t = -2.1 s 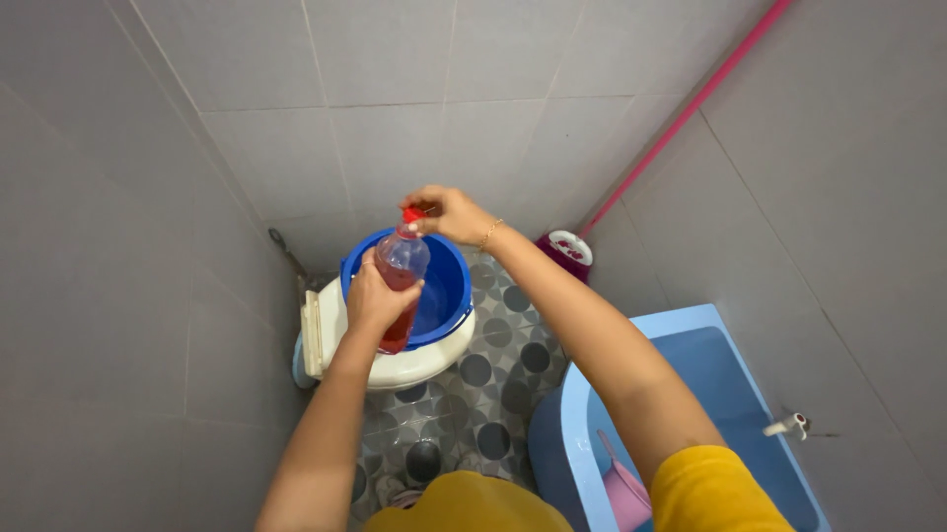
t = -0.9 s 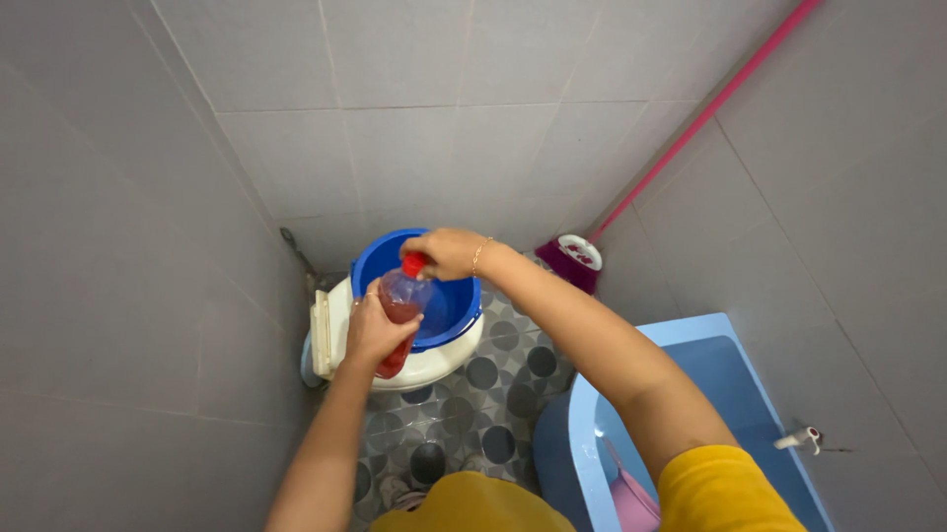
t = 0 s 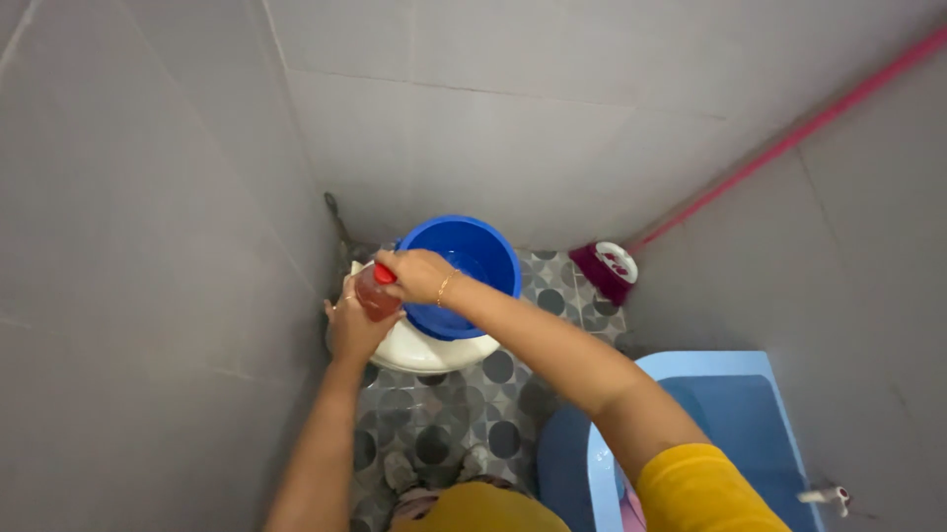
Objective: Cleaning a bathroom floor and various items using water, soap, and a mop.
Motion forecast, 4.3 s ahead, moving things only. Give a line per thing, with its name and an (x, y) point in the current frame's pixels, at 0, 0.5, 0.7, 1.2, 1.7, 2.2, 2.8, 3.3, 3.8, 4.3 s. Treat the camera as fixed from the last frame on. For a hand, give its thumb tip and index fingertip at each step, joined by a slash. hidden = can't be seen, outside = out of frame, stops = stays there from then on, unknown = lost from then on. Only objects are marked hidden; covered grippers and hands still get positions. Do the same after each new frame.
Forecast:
clear bottle of red cleaner with red cap: (377, 293) (379, 258) (380, 259) (375, 261) (378, 264) (379, 259) (373, 234) (369, 236) (365, 234) (354, 239)
left hand: (406, 314)/(361, 269) (359, 279)/(340, 260) (358, 276)/(341, 256) (358, 273)/(343, 257) (361, 270)/(346, 255) (360, 268)/(344, 251) (361, 274)/(345, 258) (361, 266)/(344, 248) (357, 267)/(341, 247) (343, 265)/(325, 246)
right hand: (385, 290)/(380, 264) (387, 266)/(382, 249) (389, 267)/(383, 251) (382, 271)/(379, 254) (387, 281)/(383, 257) (388, 277)/(385, 258) (384, 246)/(379, 230) (384, 254)/(374, 224) (380, 255)/(371, 220) (367, 266)/(370, 223)

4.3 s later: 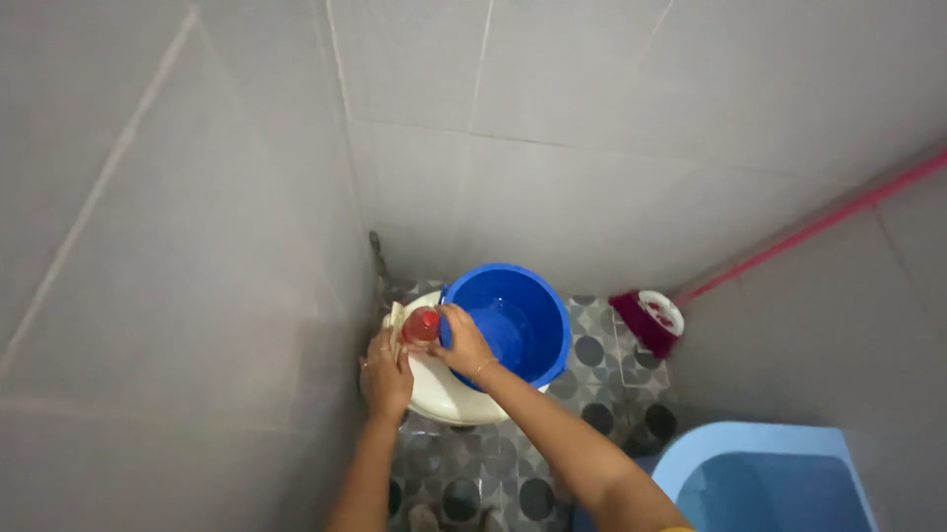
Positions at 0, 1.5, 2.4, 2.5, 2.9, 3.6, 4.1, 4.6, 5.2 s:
clear bottle of red cleaner with red cap: (422, 327) (385, 386) stops
long-handled mop with blue and orange head: hidden outside outside outside outside outside (267, 414) (439, 353) (570, 380)
left hand: (405, 348)/(389, 326) outside outside outside outside outside (339, 471)/(322, 460) (448, 429)/(430, 407) (527, 372)/(512, 340)
right hand: (429, 352)/(438, 306) outside outside outside outside outside (273, 499)/(279, 455) (430, 415)/(441, 392) (604, 317)/(614, 273)

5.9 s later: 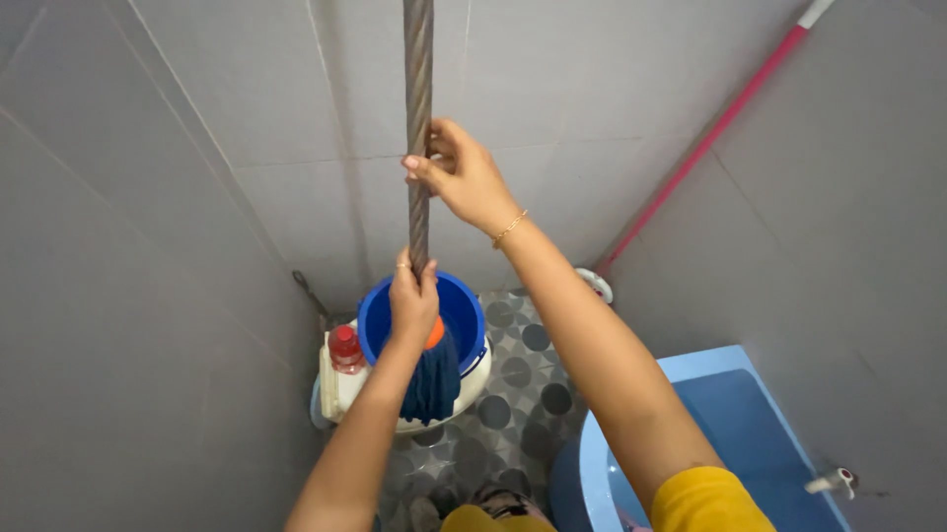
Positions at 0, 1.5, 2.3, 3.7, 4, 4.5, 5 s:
long-handled mop with blue and orange head: (419, 214) (428, 211) (440, 190) (427, 170) (436, 185) (453, 179) (443, 182)
left hand: (432, 262)/(417, 246) (407, 312)/(396, 295) (414, 311)/(401, 296) (411, 314)/(398, 297) (411, 323)/(396, 305) stops
right hand: (411, 163)/(422, 133) (415, 301)/(418, 290) (414, 263)/(418, 257) (423, 247)/(410, 241) (409, 270)/(419, 268) (434, 237)/(432, 231) (430, 247)/(419, 237)

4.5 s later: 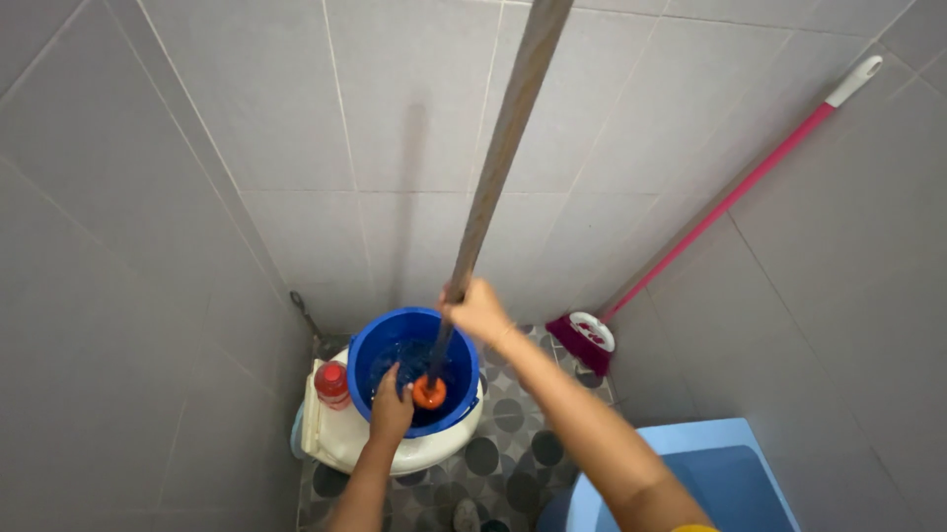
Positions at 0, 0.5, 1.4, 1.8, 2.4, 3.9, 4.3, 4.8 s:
long-handled mop with blue and orange head: (472, 244) (462, 248) (468, 236) (462, 240) (486, 239) (464, 227) (471, 217) (442, 228)
right hand: (444, 306)/(443, 298) (439, 319)/(428, 306) (452, 312)/(440, 303) (431, 340)/(423, 323) (436, 331)/(439, 320) (432, 328)/(431, 325) (457, 275)/(452, 260) (430, 324)/(415, 310)

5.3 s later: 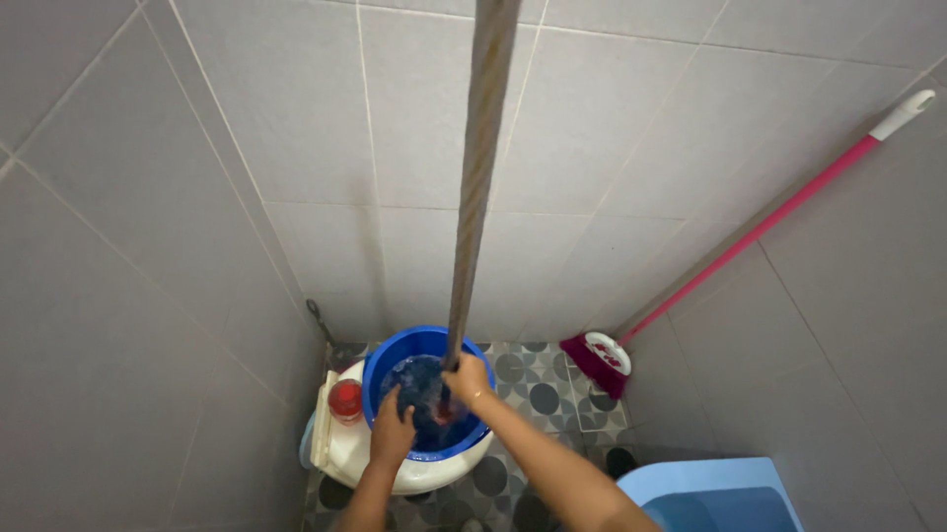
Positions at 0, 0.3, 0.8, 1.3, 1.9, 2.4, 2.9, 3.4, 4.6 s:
long-handled mop with blue and orange head: (466, 263) (486, 251) (474, 262) (485, 265) (493, 258) (470, 264) (519, 270) (473, 249) (482, 263)
right hand: (443, 371)/(445, 360) (455, 350)/(449, 347) (463, 318)/(452, 316) (434, 345)/(440, 345) (473, 306)/(467, 294) (455, 327)/(446, 315) (428, 355)/(435, 352) (446, 313)/(440, 301) (448, 333)/(449, 333)

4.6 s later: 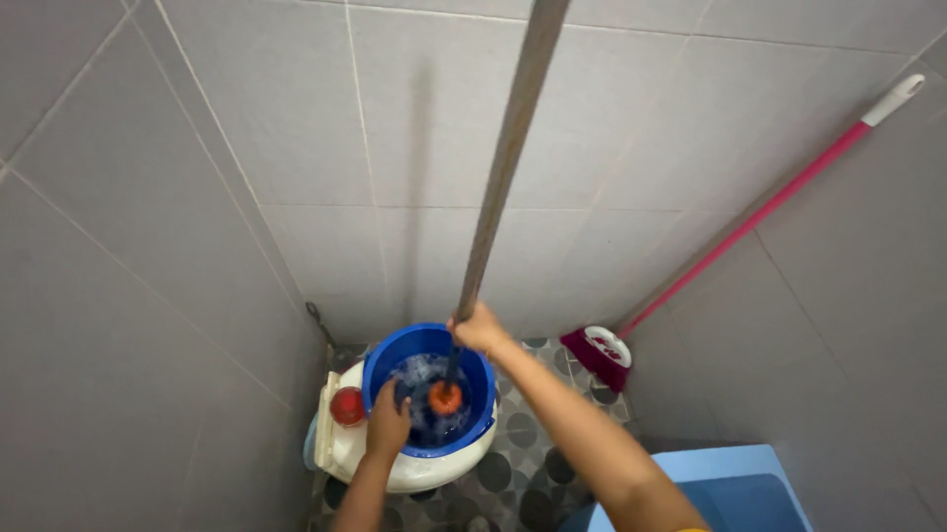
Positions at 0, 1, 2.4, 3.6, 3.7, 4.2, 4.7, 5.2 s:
long-handled mop with blue and orange head: (479, 254) (474, 255) (442, 265) (333, 459) (333, 464) (388, 424) (392, 449) (394, 460)
left hand: (407, 397)/(394, 375) (405, 395)/(391, 374) (430, 342)/(415, 329) (378, 403)/(358, 385) (378, 402)/(361, 392) (400, 420)/(387, 424) (400, 457)/(397, 452) (371, 413)/(403, 430)
right hand: (450, 324)/(452, 324) (431, 344)/(430, 337) (410, 353)/(398, 360) (381, 399)/(428, 389) (384, 400)/(427, 385) (388, 399)/(419, 372) (387, 417)/(418, 376) (393, 405)/(408, 380)

